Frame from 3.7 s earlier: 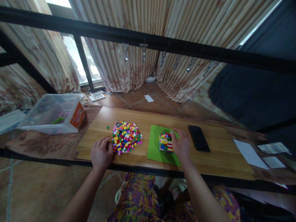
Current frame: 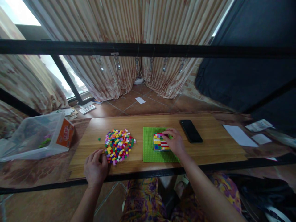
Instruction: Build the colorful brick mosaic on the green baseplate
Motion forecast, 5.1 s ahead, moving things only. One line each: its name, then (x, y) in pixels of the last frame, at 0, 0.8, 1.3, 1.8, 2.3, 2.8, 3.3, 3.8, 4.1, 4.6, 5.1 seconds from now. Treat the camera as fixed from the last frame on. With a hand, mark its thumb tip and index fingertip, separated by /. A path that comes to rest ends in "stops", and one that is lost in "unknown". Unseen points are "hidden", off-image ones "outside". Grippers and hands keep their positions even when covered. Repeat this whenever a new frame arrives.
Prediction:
small orange brick: hidden hidden hidden hidden hidden hidden hidden (163, 148) (162, 159) (170, 169) (184, 135)
left hand: (104, 154)/(104, 151) (104, 154)/(104, 151) (104, 155)/(105, 151) (102, 157)/(105, 151) (101, 158)/(103, 151) (100, 159)/(102, 151) (98, 157)/(100, 151) (98, 156)/(95, 151) (135, 162)/(133, 152) (175, 172)/(171, 169) (186, 135)/(185, 137)
right hand: (163, 135)/(162, 135) (160, 133)/(159, 134) (162, 133)/(162, 131) (119, 166)/(116, 166) (118, 163)/(115, 164) (114, 167)/(110, 166) (116, 165)/(113, 166) (164, 150)/(163, 145) (161, 163)/(161, 159) (172, 173)/(171, 168) (186, 136)/(185, 137)

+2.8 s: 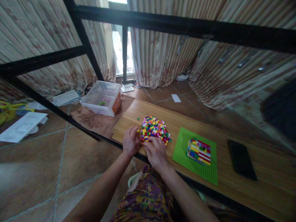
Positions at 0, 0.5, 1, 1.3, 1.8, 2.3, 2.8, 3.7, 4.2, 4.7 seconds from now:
small orange brick: hidden hidden (206, 157) (208, 168) (220, 184) (244, 158) (219, 131) (196, 134) (197, 135) (208, 138)
left hand: (135, 134)/(139, 128) (135, 132)/(137, 128) (136, 131)/(135, 125) (175, 155)/(174, 144) (230, 191)/(219, 185) (249, 160)/(243, 161) (220, 133)/(216, 131) (198, 135)/(197, 134) (198, 136)/(197, 135) (208, 140)/(207, 137)
right hand: (146, 146)/(143, 144) (150, 146)/(147, 146) (208, 159)/(206, 155) (206, 171)/(208, 168) (223, 190)/(219, 184) (249, 161)/(244, 161) (233, 148)/(227, 148) (209, 144)/(207, 144) (208, 146)/(207, 145) (218, 142)/(216, 139)

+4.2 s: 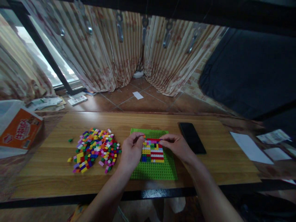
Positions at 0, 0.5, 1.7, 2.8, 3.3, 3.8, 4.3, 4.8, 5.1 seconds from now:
small orange brick: (144, 136) (152, 137) (160, 143) (158, 141) hidden hidden hidden hidden hidden
small green brick: hidden hidden hidden hidden hidden (154, 140) (166, 139) (160, 144) (159, 142)
left hand: (145, 137)/(146, 136) (151, 140)/(151, 136) (147, 137)/(146, 136) (147, 137)/(147, 136) (148, 137)/(147, 136) (152, 141)/(154, 140) (145, 137)/(145, 137) (142, 138)/(144, 136) (143, 139)/(145, 137)
right hand: (159, 143)/(159, 142) (161, 140)/(159, 136) (161, 144)/(160, 145) (159, 139)/(159, 138) (158, 139)/(157, 142) (157, 141)/(153, 138) (168, 140)/(166, 141) (161, 143)/(160, 144) (158, 142)/(161, 141)

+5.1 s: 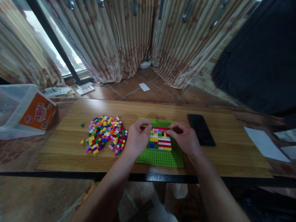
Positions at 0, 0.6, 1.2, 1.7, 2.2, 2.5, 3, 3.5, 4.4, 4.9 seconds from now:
small red brick: hidden hidden hidden hidden hidden hidden (153, 126) (159, 128) (153, 126) (153, 126)
left hand: (150, 126)/(152, 125) (153, 129)/(154, 127) (151, 130)/(154, 130) (149, 130)/(152, 128) (126, 140)/(129, 140) (134, 130)/(137, 132) (152, 128)/(151, 123) (160, 132)/(159, 130) (155, 127)/(153, 127) (155, 128)/(153, 127)
right hand: (166, 131)/(168, 130) (165, 131)/(167, 130) (167, 128)/(166, 129) (172, 124)/(170, 125) (175, 123)/(173, 123) (177, 120)/(175, 122) (158, 130)/(157, 128) (161, 129)/(160, 128) (176, 129)/(174, 127) (170, 130)/(170, 128)

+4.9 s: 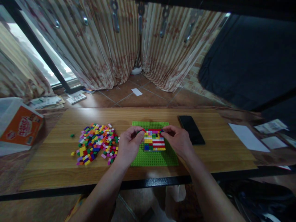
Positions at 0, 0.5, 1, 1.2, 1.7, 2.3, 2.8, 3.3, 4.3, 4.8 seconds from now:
small red brick: (145, 131) (144, 131) (144, 130) (144, 131) (147, 132) (151, 133) (159, 132) (153, 135) (152, 134) hidden
left hand: (146, 132)/(144, 132) (145, 132)/(145, 132) (145, 133)/(145, 132) (145, 133)/(146, 132) (148, 135)/(149, 132) (150, 137)/(150, 135) (143, 132)/(142, 132) (143, 133)/(142, 133) (144, 135)/(145, 134) (146, 134)/(145, 130)
right hand: (162, 133)/(161, 131) (162, 132)/(163, 129) (161, 128)/(158, 129) (160, 128)/(158, 130) (163, 127)/(159, 129) (152, 134)/(150, 135) (160, 132)/(158, 134) (154, 134)/(154, 135) (151, 135)/(152, 130) (156, 130)/(154, 130)

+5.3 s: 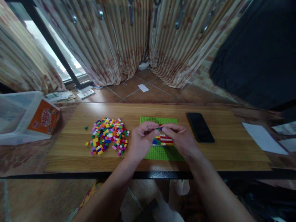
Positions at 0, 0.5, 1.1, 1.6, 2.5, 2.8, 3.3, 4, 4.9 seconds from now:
small dark green brick: hidden hidden hidden (150, 126) (155, 128) (157, 126) (170, 127) (166, 130) hidden
left hand: (160, 132)/(159, 129) (151, 128)/(151, 125) (151, 129)/(152, 125) (151, 128)/(151, 125) (157, 130)/(155, 127) (159, 131)/(157, 127) (153, 128)/(151, 125) (154, 132)/(154, 129) (149, 130)/(151, 127)
right hand: (162, 129)/(160, 128) (164, 130)/(164, 131) (163, 131)/(164, 126) (163, 126)/(161, 126) (168, 126)/(162, 124) (159, 130)/(156, 129) (171, 126)/(170, 127) (165, 130)/(166, 125) (171, 126)/(172, 121)

